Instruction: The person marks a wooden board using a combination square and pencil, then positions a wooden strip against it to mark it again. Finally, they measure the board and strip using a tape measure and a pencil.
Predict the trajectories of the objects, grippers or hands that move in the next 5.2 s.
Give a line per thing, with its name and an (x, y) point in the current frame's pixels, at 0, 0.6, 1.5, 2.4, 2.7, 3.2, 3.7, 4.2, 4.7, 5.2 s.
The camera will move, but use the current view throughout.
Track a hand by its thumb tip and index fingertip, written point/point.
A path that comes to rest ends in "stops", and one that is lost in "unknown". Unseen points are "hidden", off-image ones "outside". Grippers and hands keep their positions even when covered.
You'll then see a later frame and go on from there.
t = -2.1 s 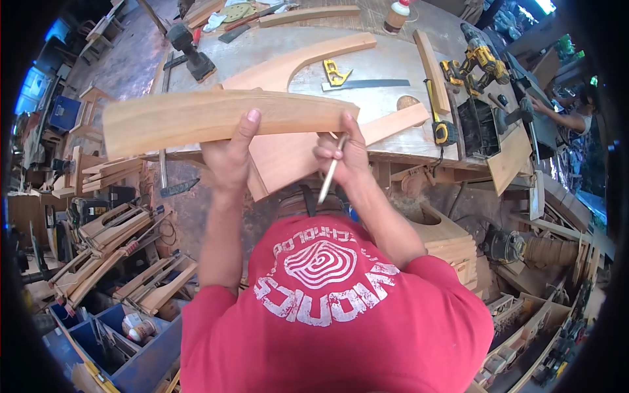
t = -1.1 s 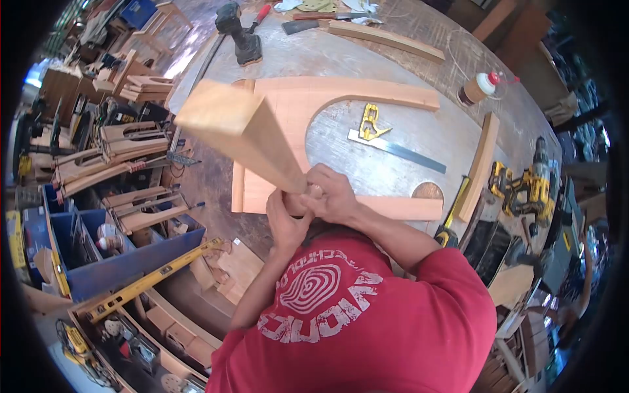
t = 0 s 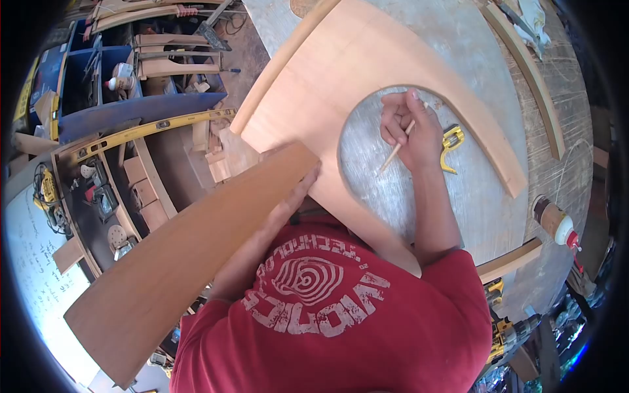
wooden strip: (201, 246) (237, 94) (374, 64) (398, 72) (396, 74) (391, 73) (392, 71) (398, 73) (398, 73) (394, 69)
pencil: (397, 146) (318, 184) (326, 208) (317, 215) (319, 213) (319, 213) (319, 209) stops
left hand: (316, 166)/(307, 161) (316, 167)/(292, 144) (318, 163)/(287, 140) (318, 163)/(288, 144) (316, 164)/(288, 146) (316, 164)/(270, 137) (314, 164)/(280, 141) (314, 163)/(290, 146) (314, 162)/(290, 146) (316, 164)/(290, 141)
right hand: (415, 89)/(381, 100) (275, 209)/(275, 158) (288, 197)/(287, 184) (285, 200)/(275, 186) stops

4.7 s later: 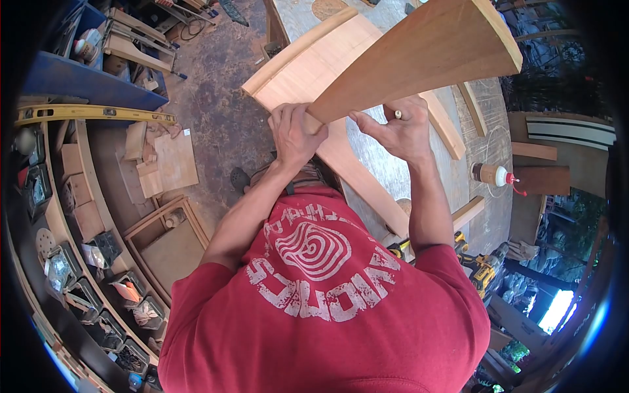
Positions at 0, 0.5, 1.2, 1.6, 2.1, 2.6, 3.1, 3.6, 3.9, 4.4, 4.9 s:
wooden strip: (408, 61) (403, 59) (376, 54) (345, 47) (214, 137) (215, 167) (194, 176) (202, 162) (215, 144) (240, 104) (468, 153)
pencil: (397, 114) (396, 112) (391, 112) (399, 106) (391, 103) (367, 113) (367, 115) (368, 110) (366, 113) (422, 135) (468, 186)
left hand: (321, 126)/(309, 106) (322, 128)/(308, 102) (326, 126)/(310, 99) (325, 125)/(311, 106) (334, 128)/(324, 116) (327, 126)/(321, 120) (317, 134)/(308, 123) (329, 131)/(315, 116) (334, 124)/(323, 111) (343, 124)/(329, 113) (327, 92)/(310, 62)
right hand: (359, 113)/(362, 98) (358, 113)/(363, 98) (356, 115)/(366, 103) (365, 116)/(368, 101) (419, 91)/(383, 100) (372, 109)/(356, 114) (369, 109)/(359, 115) (364, 102)/(355, 105) (359, 105)/(351, 107) (406, 120)/(402, 108) (452, 178)/(456, 184)

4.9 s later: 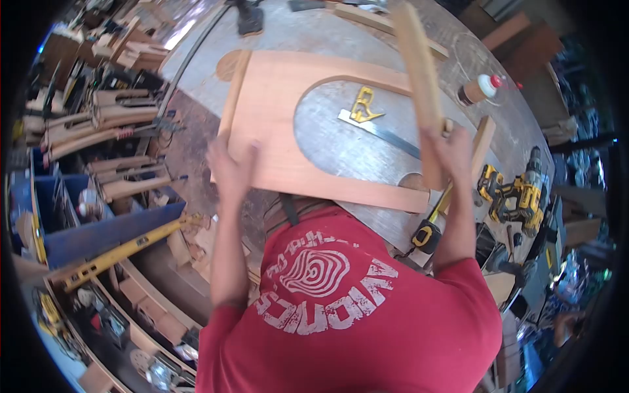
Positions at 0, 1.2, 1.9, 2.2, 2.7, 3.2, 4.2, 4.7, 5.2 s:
wooden strip: (425, 93) (441, 123) stops
pinkish U-shaped wooden board: (283, 120) (280, 139) (293, 139) (268, 117) (196, 62) (331, 283) (250, 261) (142, 233) (127, 254)
pencil: (448, 126) (367, 145) (343, 219) (377, 254) (308, 195) hidden hidden (136, 323) (134, 243)
left hand: (257, 147)/(229, 134) (225, 168)/(231, 173) (232, 157)/(242, 155) (183, 136)/(198, 129) (80, 231)/(76, 199) (193, 331)/(198, 335) (164, 318)/(154, 313) (94, 367)/(71, 345) (98, 318)/(89, 304)
right hand: (425, 131)/(436, 132) (384, 118)/(357, 145) (331, 202)/(317, 207) (370, 239)/(360, 235) (296, 164)/(310, 106) (406, 349)/(352, 269) (284, 232)/(233, 164) (79, 315)/(77, 308) (132, 262)/(138, 256)

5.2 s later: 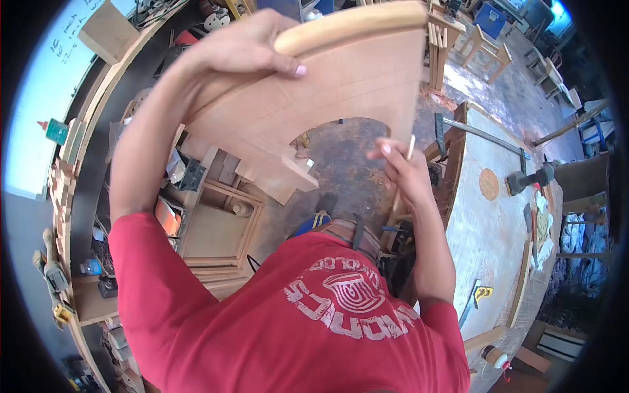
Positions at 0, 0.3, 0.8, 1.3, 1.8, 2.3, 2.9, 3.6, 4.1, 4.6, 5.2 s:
pinkish U-shaped wooden board: (324, 98) (316, 106) (321, 116) (309, 119) (313, 112) (311, 106) stops
yellowish U-shaped wooden board: (285, 326) (285, 326) (285, 326) (285, 326) (285, 326) (285, 326) (288, 325) (305, 328) (336, 260) (358, 220) (398, 298)
pencil: (409, 152) (418, 195) (382, 244) (371, 270) (340, 298) (251, 320) (279, 312) (275, 336) (299, 276) (361, 263) (336, 355)
left hand: (303, 72)/(307, 51) (317, 91)/(313, 83) (320, 104)/(316, 97) (307, 101)/(302, 98) (303, 128)/(298, 124) (323, 168)/(325, 165) (323, 242)/(335, 234) (305, 189)/(309, 182) (343, 165)/(335, 173) (319, 90)/(323, 98) (367, 143)/(383, 134)
right hand: (384, 144)/(376, 144) (406, 181)/(404, 185) (373, 236)/(372, 242) (363, 259)/(360, 266) (336, 287)/(332, 289) (250, 314)/(246, 315) (288, 322)/(280, 316) (299, 350)/(297, 345) (340, 267)/(331, 268) (356, 249)/(344, 249) (327, 341)/(345, 331)

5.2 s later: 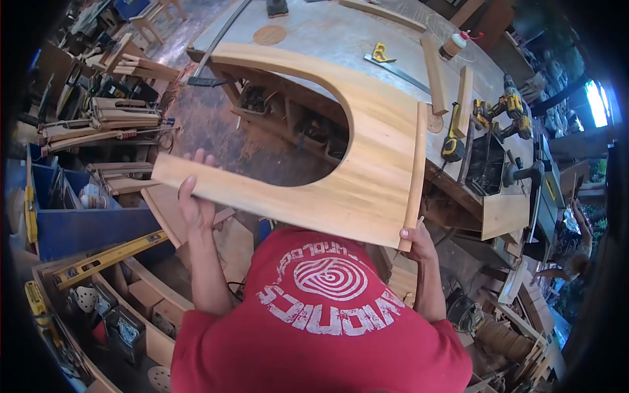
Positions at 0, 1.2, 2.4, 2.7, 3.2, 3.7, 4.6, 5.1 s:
yellowish U-shaped wooden board: (366, 149) (384, 95) stops
pencil: (420, 222) (418, 158) (426, 51) (414, 52) (381, 56) hidden hidden hidden
yellow combination square: (384, 59) (384, 59) (395, 42) (423, 15) (380, 39) (432, 71) (450, 80) (450, 80)
yellow and black tape measure: (452, 148) (452, 148) (452, 148) (452, 148) (452, 148) (452, 148) (463, 155) (440, 129)
left hand: (191, 177)/(188, 156) (264, 73)/(271, 76) (295, 186)/(285, 189) (309, 167)/(297, 166) (361, 81)/(349, 74) (306, 141)/(301, 136) (357, 116)/(351, 106) (395, 95)/(388, 89)
right hand: (401, 232)/(394, 210) (401, 148)/(399, 151) (404, 50)/(399, 48) (426, 20)/(425, 16) (379, 59)/(382, 55) (437, 78)/(437, 77) (454, 155)/(472, 148) (434, 137)/(440, 104)

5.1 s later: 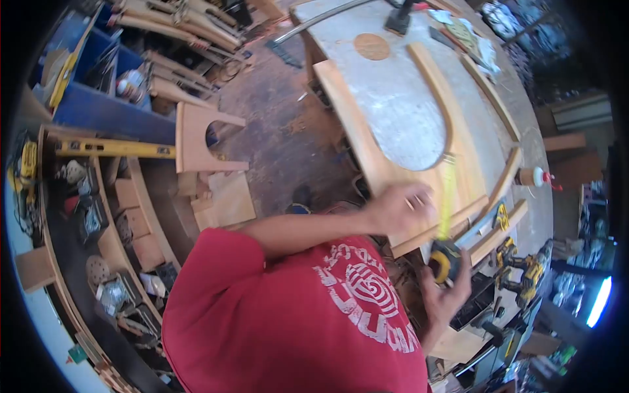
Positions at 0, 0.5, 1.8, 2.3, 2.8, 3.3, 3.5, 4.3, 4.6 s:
pencil: hidden (376, 181) (408, 280) (412, 278) (415, 281) (415, 280) (412, 279) (415, 278) (398, 262)
yellow and black tape measure: (445, 263) (370, 161) (414, 270) (411, 265) (414, 270) stops
left hand: (430, 211)/(431, 196) (333, 84)/(334, 84) (336, 62)/(329, 57) (366, 112)/(373, 91) (394, 212)/(397, 208) (397, 208)/(397, 204) (396, 208)/(398, 205) (393, 234)/(404, 228) (383, 132)/(390, 117)
right hand: (431, 269)/(462, 247) (367, 184)/(377, 143) (404, 283)/(424, 266) (401, 278)/(425, 261) (406, 285)/(427, 267) (404, 282)/(429, 268) stops

